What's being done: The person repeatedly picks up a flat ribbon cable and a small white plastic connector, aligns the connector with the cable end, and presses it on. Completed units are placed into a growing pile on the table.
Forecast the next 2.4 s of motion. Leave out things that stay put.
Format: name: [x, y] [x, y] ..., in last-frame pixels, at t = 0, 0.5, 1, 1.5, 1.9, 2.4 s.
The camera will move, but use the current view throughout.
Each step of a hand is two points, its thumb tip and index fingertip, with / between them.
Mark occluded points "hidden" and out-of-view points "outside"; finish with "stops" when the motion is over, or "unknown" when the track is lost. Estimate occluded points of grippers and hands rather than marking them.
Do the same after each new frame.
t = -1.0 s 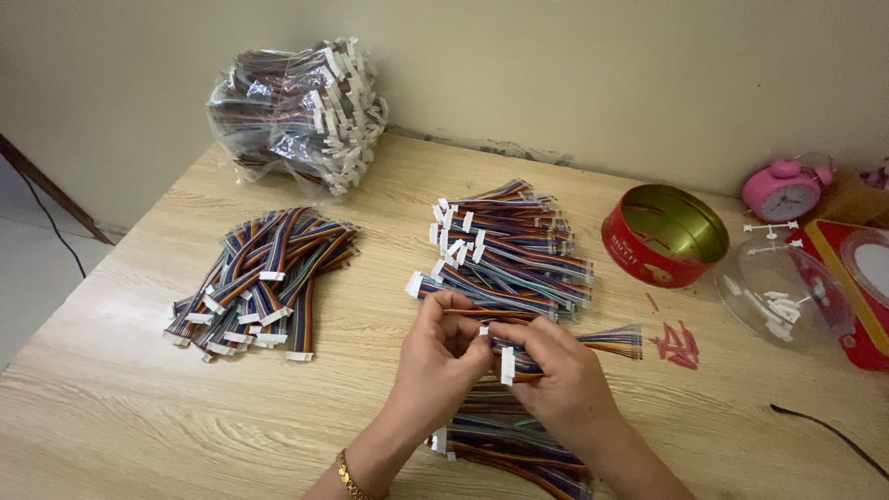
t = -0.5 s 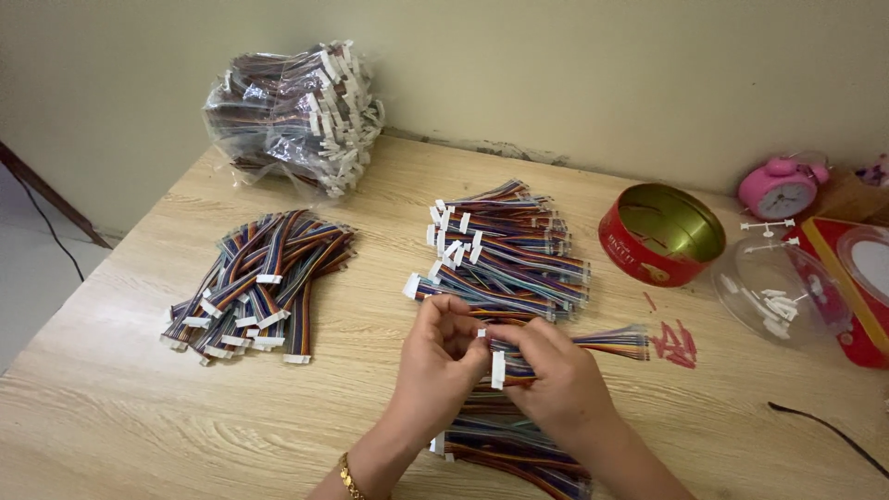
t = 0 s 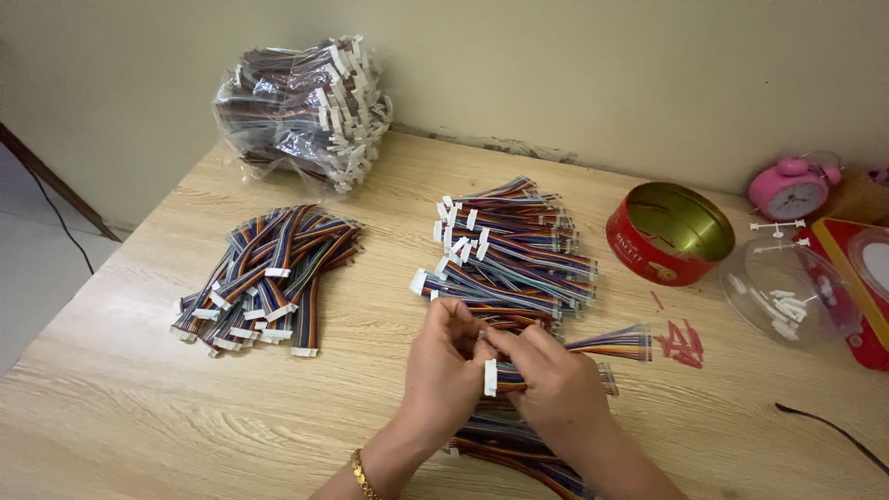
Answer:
rainbow ribbon cable with white connector: [572, 346] [566, 342] [564, 339] [570, 338] [580, 337] [557, 310]
rainbow ribbon cable with white connector: [517, 378] [518, 371] [527, 363] [546, 347] [541, 359] [549, 357]
left hand: [490, 337]/[474, 320] [487, 337]/[471, 318] [490, 338]/[476, 319] [493, 330]/[508, 328] [490, 329]/[493, 324] [479, 315]/[485, 311]
right hand: [505, 386]/[488, 329] [504, 383]/[489, 330] [510, 379]/[493, 324] [506, 356]/[502, 324] [499, 375]/[508, 303] [517, 365]/[524, 349]

